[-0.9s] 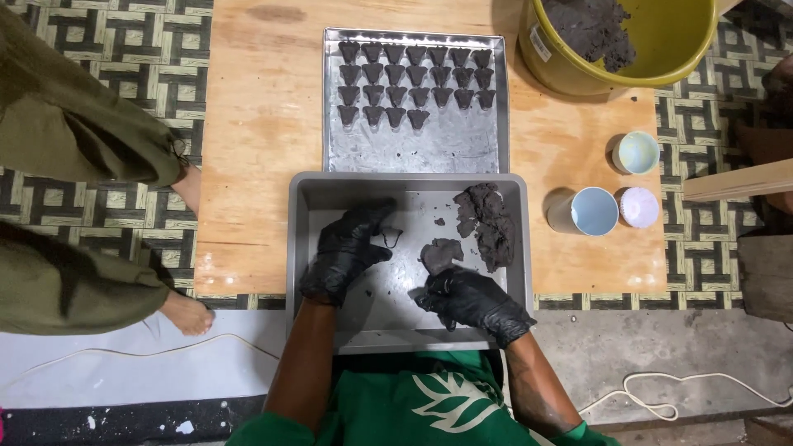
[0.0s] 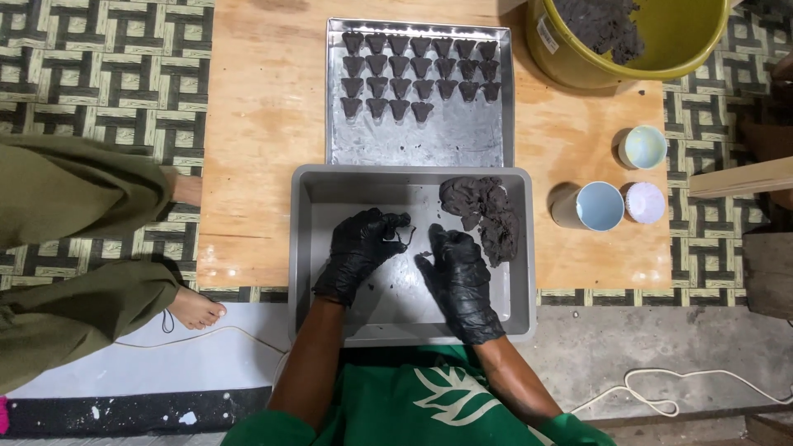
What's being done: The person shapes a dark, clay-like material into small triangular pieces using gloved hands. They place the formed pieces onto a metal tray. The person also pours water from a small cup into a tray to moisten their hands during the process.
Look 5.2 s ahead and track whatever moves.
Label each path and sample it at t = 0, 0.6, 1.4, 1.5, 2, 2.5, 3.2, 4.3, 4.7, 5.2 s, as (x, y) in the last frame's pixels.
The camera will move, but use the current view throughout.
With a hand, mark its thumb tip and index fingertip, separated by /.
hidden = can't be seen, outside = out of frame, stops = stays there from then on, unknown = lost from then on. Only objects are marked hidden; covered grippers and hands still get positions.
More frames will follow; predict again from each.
left hand: (408, 250)/(400, 232) (405, 253)/(406, 223) (410, 247)/(400, 218) (407, 234)/(398, 218) (390, 221)/(392, 213) (377, 234)/(372, 207) (376, 232)/(376, 202) (411, 243)/(384, 189) (413, 244)/(389, 190) (409, 245)/(392, 196)
right hand: (419, 260)/(429, 232) (453, 239)/(452, 232) (449, 237)/(442, 223) (439, 240)/(433, 228) (434, 239)/(438, 218) (454, 229)/(444, 213) (462, 225)/(450, 213) (473, 215)/(458, 217) (499, 210)/(477, 250) (508, 206)/(477, 233)

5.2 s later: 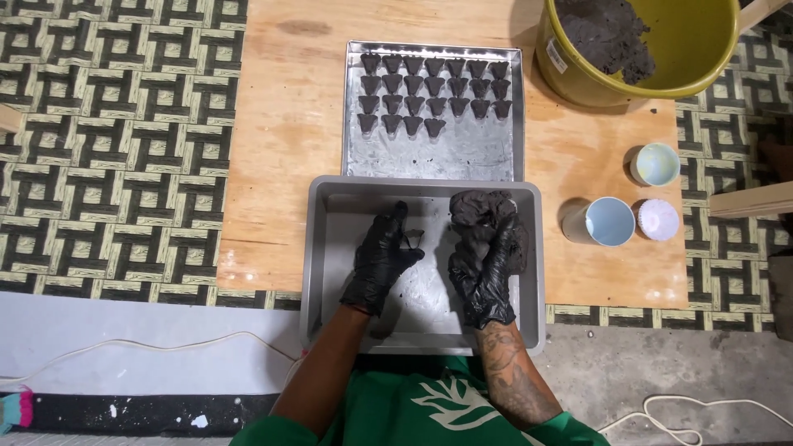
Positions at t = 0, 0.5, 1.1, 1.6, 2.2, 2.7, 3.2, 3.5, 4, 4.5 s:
small triangular cutter mold: (414, 238) (416, 237) (418, 245) (420, 250) (421, 255) (424, 254) (424, 253) (423, 254) (428, 261) (433, 261)
left hand: (420, 255)/(405, 207) (426, 252)/(415, 222) (433, 260)/(416, 235) (421, 257)/(413, 242) (414, 249)/(407, 254) (415, 247)/(407, 253) (424, 256)/(423, 234) (428, 269)/(436, 245) (425, 261)/(427, 250) (436, 257)/(434, 249)
right hand: (517, 218)/(486, 244) (455, 227)/(451, 215) (435, 231)/(443, 224) (425, 241)/(431, 233) (420, 249)/(422, 241) (425, 244)/(429, 240) (436, 229)/(444, 227) (433, 234)/(441, 234) (437, 236)/(440, 236) (438, 267)/(436, 258)

